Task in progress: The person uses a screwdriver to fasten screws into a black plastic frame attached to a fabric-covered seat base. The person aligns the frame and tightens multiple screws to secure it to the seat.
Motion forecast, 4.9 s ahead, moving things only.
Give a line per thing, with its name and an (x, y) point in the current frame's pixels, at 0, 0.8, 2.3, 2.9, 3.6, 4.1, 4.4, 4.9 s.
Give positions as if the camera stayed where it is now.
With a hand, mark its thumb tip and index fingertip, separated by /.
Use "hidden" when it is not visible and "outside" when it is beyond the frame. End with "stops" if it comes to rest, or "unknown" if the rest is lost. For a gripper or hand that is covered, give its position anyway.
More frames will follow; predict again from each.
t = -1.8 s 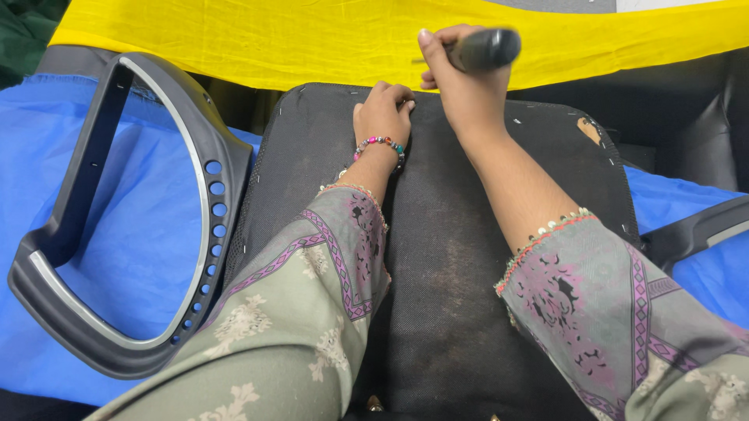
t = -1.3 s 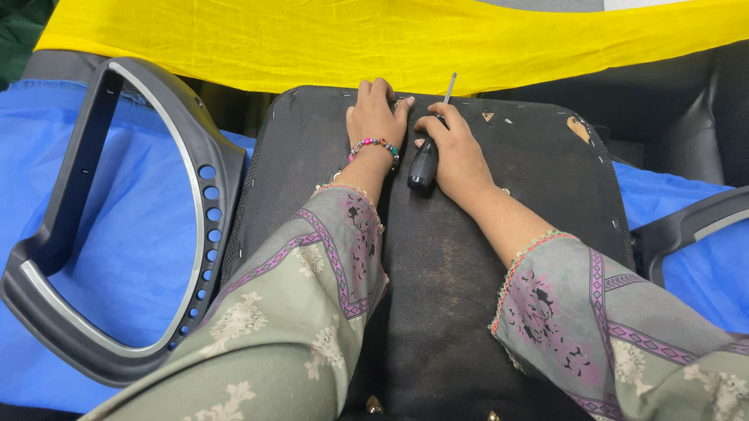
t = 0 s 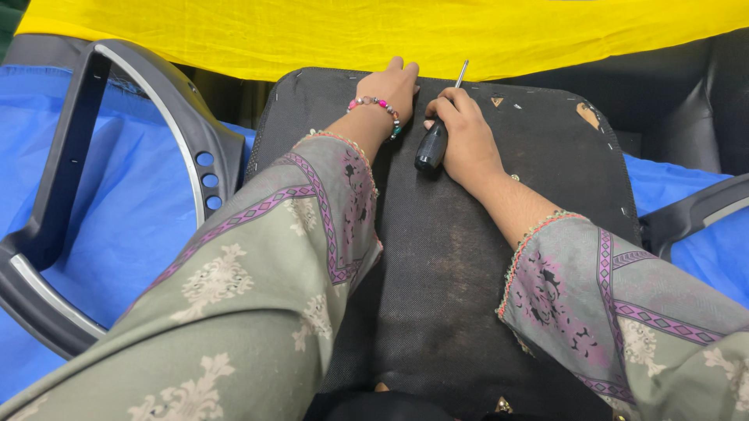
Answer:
black-handled screwdriver: (438, 131) (437, 130) (438, 126) (438, 129) (436, 128) (436, 127) (437, 128) (475, 118)
left hand: (416, 89)/(408, 79) (408, 88)/(410, 72) (419, 81)/(405, 81) (404, 90)/(402, 83) (423, 85)/(405, 72) (414, 85)/(405, 85) (409, 90)/(400, 70) (409, 94)/(399, 96)
right hand: (428, 121)/(431, 114) (428, 121)/(432, 112) (429, 119)/(432, 110) (428, 121)/(431, 111) (428, 121)/(431, 111) (426, 122)/(429, 111) (428, 121)/(431, 110) (452, 100)/(471, 73)

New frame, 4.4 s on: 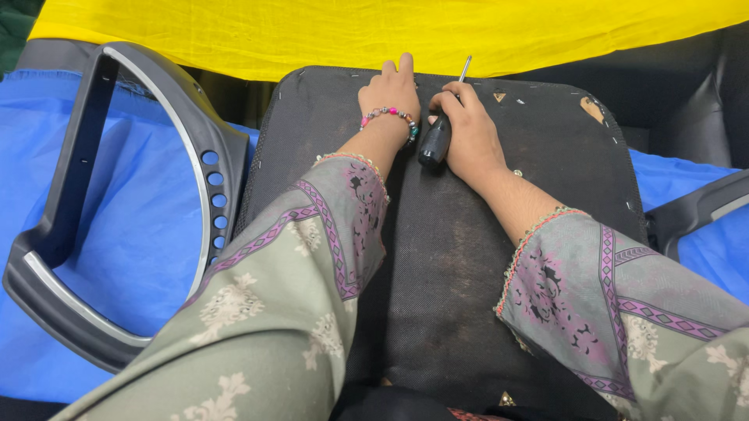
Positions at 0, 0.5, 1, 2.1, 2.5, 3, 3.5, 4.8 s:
black-handled screwdriver: (441, 126) (479, 116) (476, 46) (425, 26) (425, 32) (386, 28) (428, 19) (426, 28)
left hand: (412, 88)/(403, 69) (413, 93)/(402, 95) stops
right hand: (432, 119)/(435, 108) (456, 98)/(475, 71) (430, 55)/(437, 66) (403, 30)/(412, 10) (409, 68)/(396, 54) (371, 59)/(402, 42) (408, 38)/(406, 30) (404, 50)/(410, 44)

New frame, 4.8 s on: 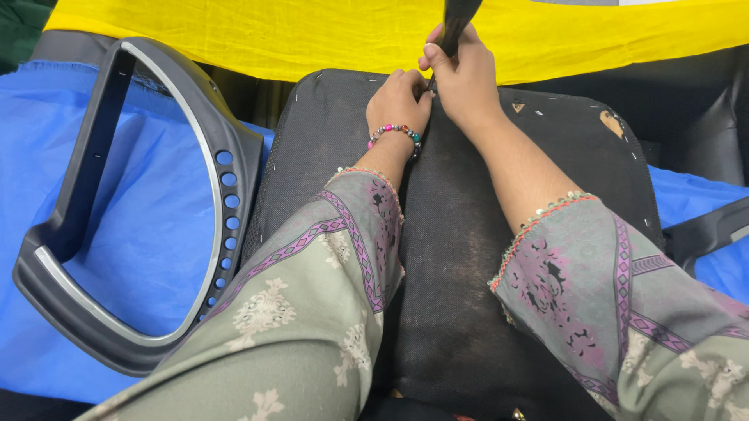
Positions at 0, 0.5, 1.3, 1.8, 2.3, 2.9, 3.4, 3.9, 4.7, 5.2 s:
black-handled screwdriver: (454, 26) (461, 20) (437, 15) (541, 91) (477, 128) (478, 128) (476, 128) (476, 128) (498, 132) (491, 50)
left hand: (431, 94)/(423, 90) (428, 96)/(424, 92) (425, 93)/(419, 89) (432, 90)/(416, 91) (439, 77)/(427, 78) (440, 86)/(425, 85) stops
right hand: (430, 48)/(436, 41) (431, 43)/(447, 36) (413, 33)/(430, 26) (499, 75)/(512, 55) (466, 109)/(480, 100) (466, 108)/(479, 100) (467, 109)/(479, 101) (466, 109)/(478, 102) (463, 113)/(481, 87) (443, 55)/(454, 60)

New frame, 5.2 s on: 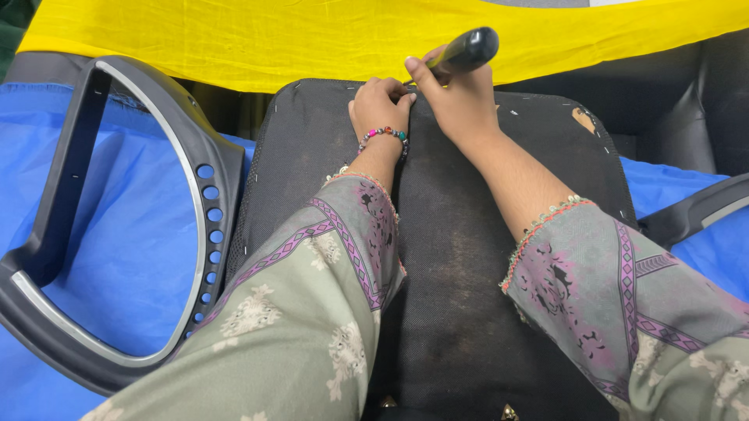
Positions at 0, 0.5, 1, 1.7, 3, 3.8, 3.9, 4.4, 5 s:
black-handled screwdriver: (456, 56) (429, 35) (406, 25) (429, 32) (429, 29) (436, 33) (440, 34) (466, 109) (452, 126)
left hand: (412, 98)/(403, 98) (405, 97)/(402, 98) (403, 101)/(399, 103) (411, 99)/(402, 98) (410, 96)/(401, 93) (411, 100)/(402, 95) (409, 99)/(403, 94) (407, 91)/(390, 86) (409, 89)/(405, 87)
right hand: (410, 62)/(423, 67) (391, 57)/(418, 67) (393, 44)/(395, 45) (404, 55)/(415, 27) (405, 51)/(426, 28) (408, 62)/(430, 40) (404, 58)/(428, 45) (443, 103)/(454, 87) (439, 123)/(444, 113)

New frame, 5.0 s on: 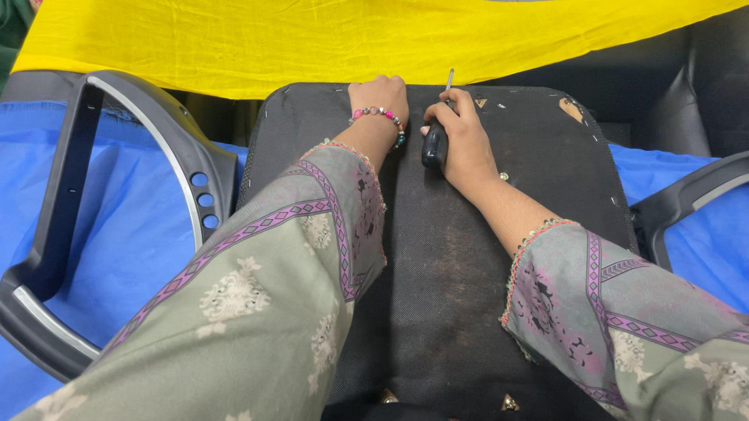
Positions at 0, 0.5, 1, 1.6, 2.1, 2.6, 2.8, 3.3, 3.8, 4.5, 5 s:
black-handled screwdriver: (438, 131) (439, 132) (437, 131) (438, 132) (436, 136) (410, 263) (447, 267) (472, 274) (485, 297) (370, 271) (316, 272)
left hand: (396, 97)/(392, 96) (397, 98)/(394, 92) (395, 99)/(391, 101) (401, 98)/(392, 96) (434, 262)/(416, 209) (399, 278)/(394, 237) (370, 290)/(360, 248) (334, 284)/(327, 276) (340, 286)/(333, 287) (341, 283)/(334, 283) (339, 284)/(328, 281)
right hand: (425, 129)/(429, 119) (425, 130)/(429, 120) (425, 127)/(428, 119) (426, 130)/(429, 120) (419, 137)/(424, 123) (418, 268)/(399, 247) (452, 272)/(438, 250) (460, 277)/(466, 260) (440, 281)/(464, 265) (331, 298)/(347, 284) (289, 308)/(319, 287)

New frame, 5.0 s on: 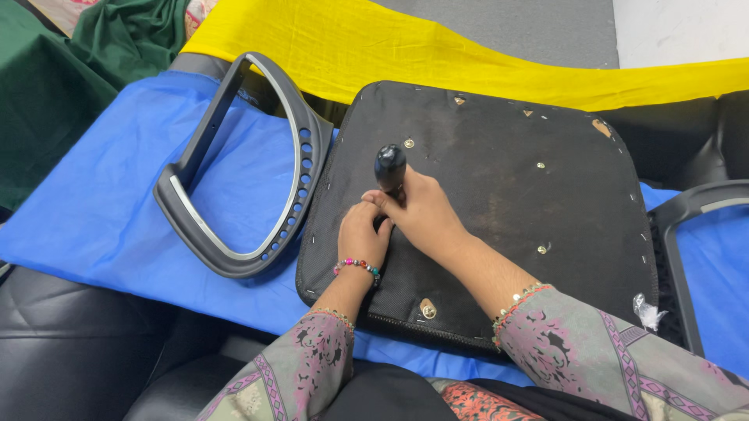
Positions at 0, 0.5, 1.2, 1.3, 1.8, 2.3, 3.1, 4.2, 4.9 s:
black-handled screwdriver: (391, 175) (376, 180) (378, 170) (378, 165) (401, 186) (490, 230) (489, 251) (484, 240) (470, 250)
black and silver plastic armrest frame: (245, 167) (245, 167) (245, 167) (245, 167) (245, 167) (245, 167) (226, 175) (232, 182) (299, 135)
left hand: (391, 220)/(383, 215) (389, 222)/(381, 220) (390, 214)/(383, 201) (391, 216)/(383, 208) (387, 214)/(382, 199) (331, 187)/(321, 175) (295, 174)/(279, 200) (303, 210)/(274, 203) (329, 220)/(312, 193)
right hand: (366, 196)/(389, 192) (383, 206)/(372, 197) (370, 192)/(388, 176) (367, 189)/(387, 175) (378, 194)/(395, 191) (455, 211)/(467, 204) (467, 234)/(480, 222) (497, 248)/(478, 225) (438, 199)/(473, 136)

